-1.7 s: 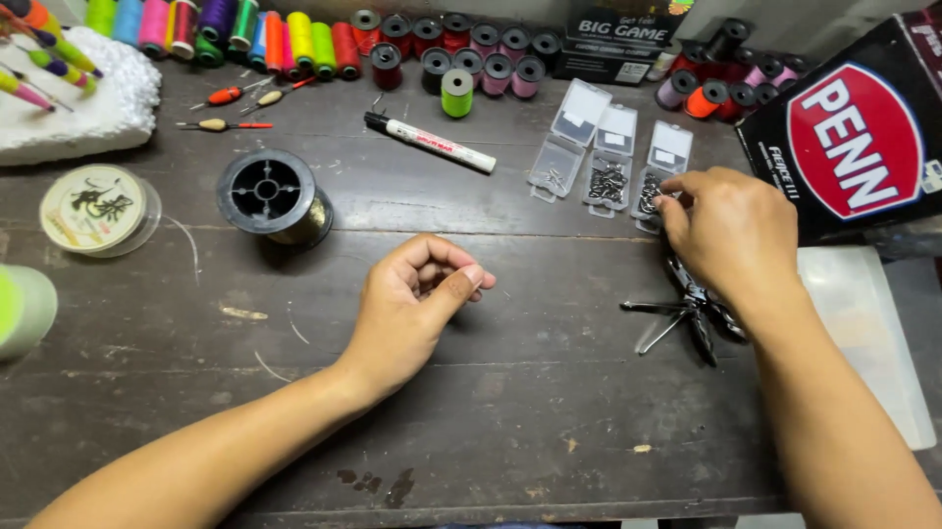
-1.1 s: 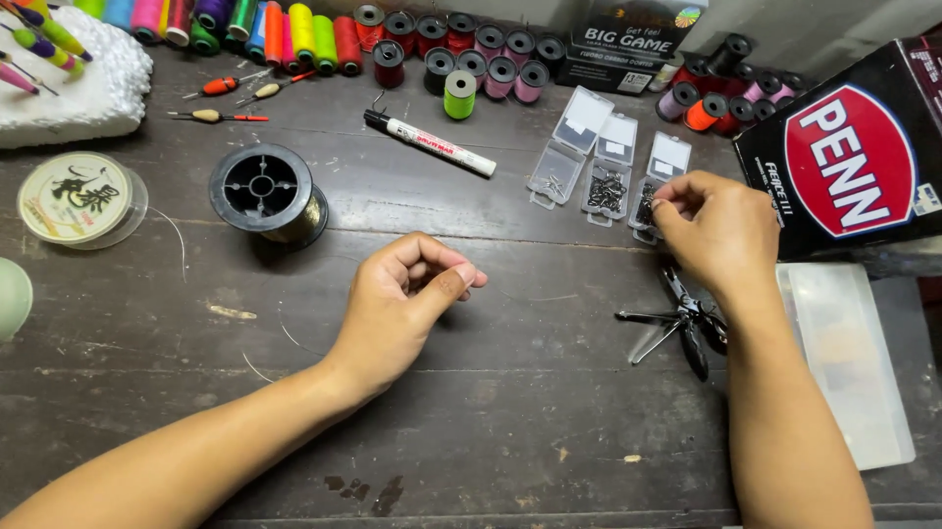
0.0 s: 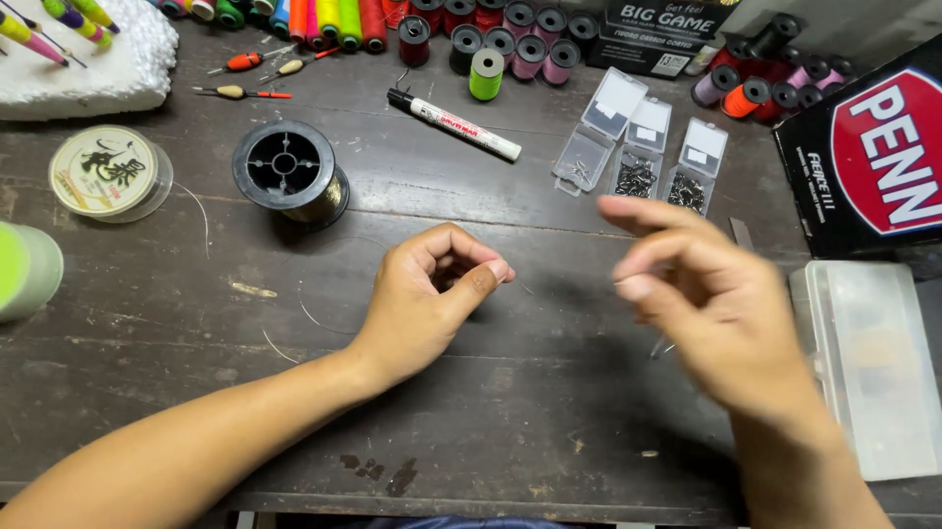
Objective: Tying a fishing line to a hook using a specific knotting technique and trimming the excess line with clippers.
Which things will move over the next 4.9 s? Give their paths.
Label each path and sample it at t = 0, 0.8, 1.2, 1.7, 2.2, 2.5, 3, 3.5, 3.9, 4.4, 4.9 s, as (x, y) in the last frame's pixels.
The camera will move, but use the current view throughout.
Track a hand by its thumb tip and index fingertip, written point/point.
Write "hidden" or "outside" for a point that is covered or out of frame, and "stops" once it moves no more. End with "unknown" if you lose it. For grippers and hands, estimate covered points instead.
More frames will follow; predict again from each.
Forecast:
small metal fishing hook: (615, 279) (586, 264) (537, 309) (525, 293) (527, 328) (528, 349) (523, 361) (510, 376) (509, 261) (514, 261) (507, 259)
cut length of clear fishing line: (517, 284) (521, 333) (534, 312) (530, 292) (548, 300) (596, 286) (636, 260) (619, 290) (558, 274) (533, 289) (527, 295)
left hand: (501, 267)/(496, 272) (509, 348)/(507, 346) (555, 341)/(528, 315) (513, 294)/(503, 298) (527, 321)/(514, 334) (525, 342)/(507, 348) (517, 354)/(498, 358) (502, 361)/(496, 367) (496, 255)/(491, 263) (511, 263)/(502, 270) (504, 260)/(496, 264)
right hand: (627, 281)/(622, 285) (593, 267)/(592, 268) (547, 302)/(546, 302) (542, 302)/(545, 287) (572, 303)/(565, 273) (668, 245)/(670, 238) (749, 172)/(759, 174) (750, 205)/(759, 217) (629, 272)/(641, 281) (546, 302)/(556, 296) (546, 295)/(558, 276)

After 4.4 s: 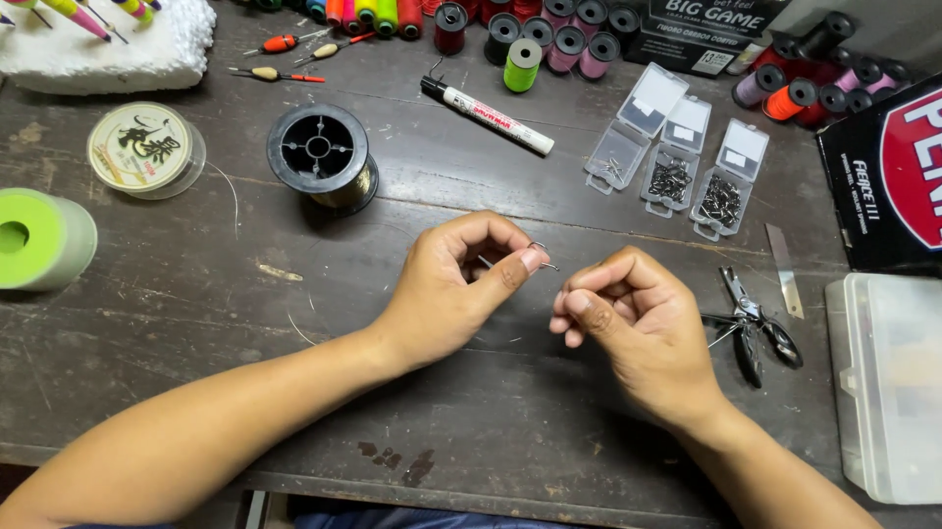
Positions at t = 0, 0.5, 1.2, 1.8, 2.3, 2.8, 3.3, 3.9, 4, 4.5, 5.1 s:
small metal fishing hook: (543, 256) (536, 253) (556, 291) (537, 248) (527, 246) (533, 253) (538, 254) (540, 256) (542, 257) (536, 242) (529, 229)
cut length of clear fishing line: (561, 285) (554, 291) (558, 299) (538, 261) (525, 267) (528, 273) (536, 271) (540, 268) (540, 269) (539, 253) (533, 251)
left hand: (540, 257)/(530, 264) (534, 254)/(525, 258) (549, 282)/(550, 288) (525, 247)/(526, 249) (515, 231)/(521, 230) (522, 241)/(524, 238) (525, 245)/(526, 244) (527, 267)/(536, 262) (523, 266)/(537, 263) (531, 250)/(524, 239) (531, 235)/(534, 234)
right hand: (573, 299)/(583, 293) (573, 292)/(585, 273) (568, 292)/(575, 274) (547, 262)/(570, 259) (538, 284)/(570, 269) (538, 283)/(574, 269) (541, 282)/(572, 261) (543, 280)/(548, 254) (544, 279)/(546, 261) (545, 261)/(555, 252) (531, 256)/(543, 258)

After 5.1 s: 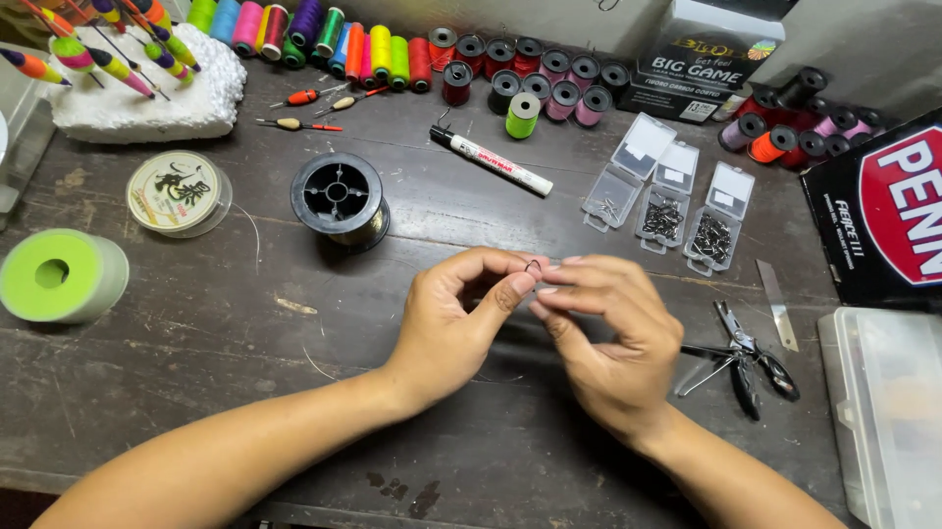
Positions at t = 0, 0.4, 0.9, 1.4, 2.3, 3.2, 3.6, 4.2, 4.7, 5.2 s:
small metal fishing hook: (531, 269) (553, 299) (557, 295) (558, 301) (578, 295) (568, 312) (567, 311) (568, 320) (564, 310) (562, 319)
cut length of clear fishing line: (536, 289) (554, 306) (516, 408) (518, 413) (582, 291) (591, 305) (595, 285) (562, 325) (543, 334) (447, 416)
left hand: (534, 274)/(537, 273) (551, 293)/(560, 297) (549, 292)/(566, 286) (549, 302)/(563, 296) (566, 304)/(564, 308) (555, 317)/(545, 340) (555, 314)/(549, 330) (552, 318)/(553, 335) (531, 374)/(543, 344) (526, 354)/(547, 324)
right hand: (534, 294)/(545, 296) (547, 309)/(561, 302) (563, 290)/(572, 281) (554, 293)/(564, 294) (639, 244)/(651, 244) (660, 255)/(664, 228) (627, 256)/(641, 254) (566, 335)/(550, 288) (582, 302)/(575, 301) (576, 314)/(573, 312)

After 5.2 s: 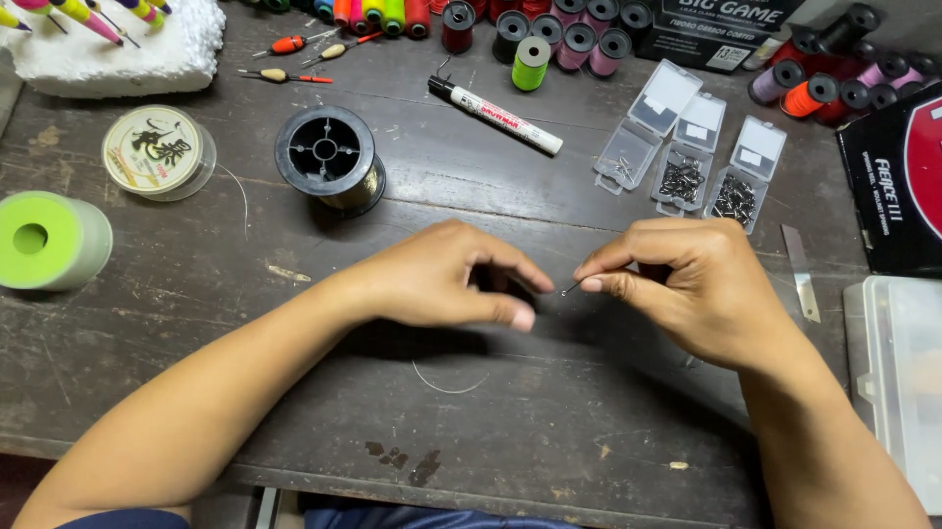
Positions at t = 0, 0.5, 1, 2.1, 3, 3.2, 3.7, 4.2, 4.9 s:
small metal fishing hook: (570, 288) (561, 294) (560, 282) (554, 250) (559, 246) (556, 243) (554, 238) (557, 245) (560, 279)
cut length of clear fishing line: (446, 388) (535, 305) (553, 291) (568, 251) (550, 276) (542, 281) (535, 284) (475, 375) (484, 374)
left hand: (530, 324)/(553, 292) (549, 279)/(555, 289) (549, 289)/(542, 305) (543, 263)/(541, 279) (546, 264)/(549, 269) (543, 260)/(545, 269) (541, 255)/(541, 262) (543, 260)/(542, 265) (552, 285)/(553, 294)
right hand: (584, 283)/(581, 281) (574, 291)/(572, 289) (632, 253)/(634, 244) (585, 255)/(593, 253) (554, 273)/(565, 279) (543, 281)/(563, 286) (538, 287)/(552, 293) (568, 280)/(576, 273) (583, 263)/(568, 277)

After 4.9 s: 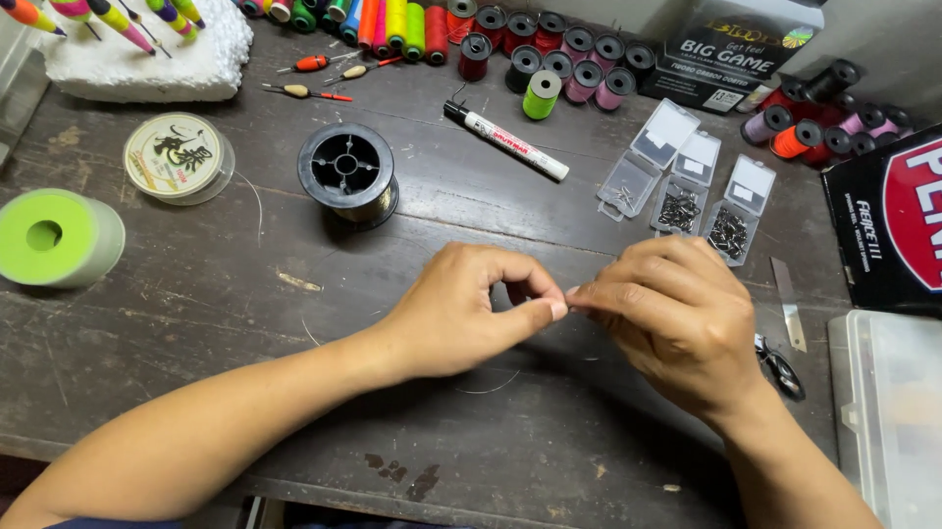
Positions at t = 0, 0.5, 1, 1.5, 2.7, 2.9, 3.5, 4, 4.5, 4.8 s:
small metal fishing hook: (568, 300) (566, 297) (566, 295) (572, 284) (567, 277) (578, 302) (571, 277) (569, 280) (575, 296) (569, 276)
cut length of clear fishing line: (492, 389) (560, 344) (563, 340) (580, 292) (565, 296) (581, 295) (556, 292) (558, 299) (563, 293) (548, 292)
left hand: (559, 305)/(559, 314) (560, 304)/(560, 301) (558, 298)/(556, 301) (550, 283)/(548, 287) (535, 268)/(543, 273) (531, 276)/(556, 290) (537, 274)/(540, 282) (538, 272)/(543, 282) (541, 280)/(554, 290) (536, 278)/(535, 281)
right hand: (591, 285)/(576, 299) (582, 288)/(579, 289) (583, 286)/(577, 288) (616, 293)/(622, 297) (588, 323)/(588, 325) (602, 284)/(599, 288) (557, 305)/(561, 304) (567, 315)/(565, 316) (570, 288)/(566, 292) (551, 305)/(552, 302)

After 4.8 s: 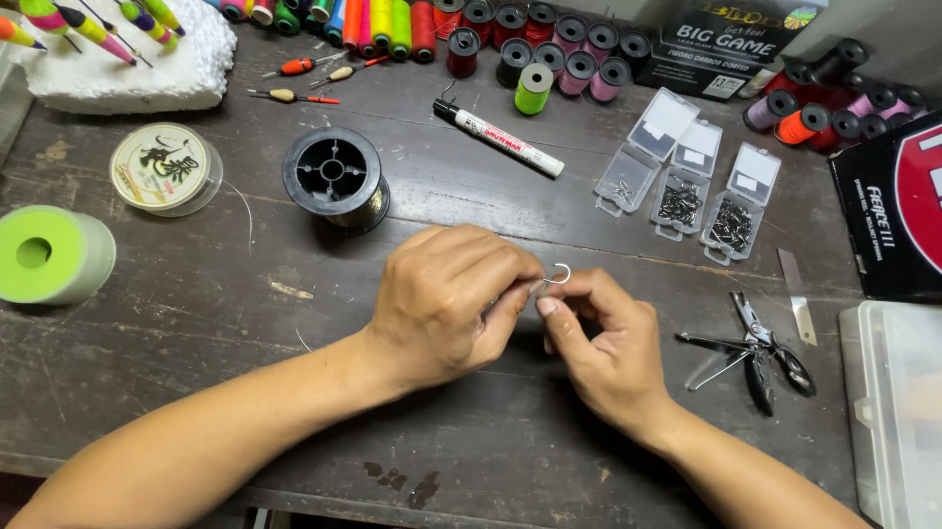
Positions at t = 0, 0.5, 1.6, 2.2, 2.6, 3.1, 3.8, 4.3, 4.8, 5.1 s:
small metal fishing hook: (559, 275) (567, 301) (567, 301) (554, 274) (571, 306) (552, 272) (567, 298) (552, 276) (566, 305) (558, 278)
cut length of clear fishing line: (540, 291) (562, 292) (562, 292) (539, 293) (566, 295) (536, 294) (555, 293) (536, 295) (557, 292) (542, 291)
left hand: (526, 278)/(525, 280) (524, 284)/(541, 294) (533, 282)/(539, 298) (533, 276)/(524, 284) (529, 287)/(548, 302) (532, 272)/(523, 281) (532, 290)/(541, 297) (524, 272)/(521, 283) (532, 290)/(547, 303) (528, 280)/(534, 294)
right hand: (545, 303)/(547, 301) (576, 287)/(575, 287) (575, 285)/(572, 286) (543, 304)/(540, 304) (578, 277)/(574, 282) (541, 307)/(540, 307) (560, 284)/(555, 286) (542, 308)/(541, 303) (562, 274)/(556, 279) (542, 293)/(540, 288)

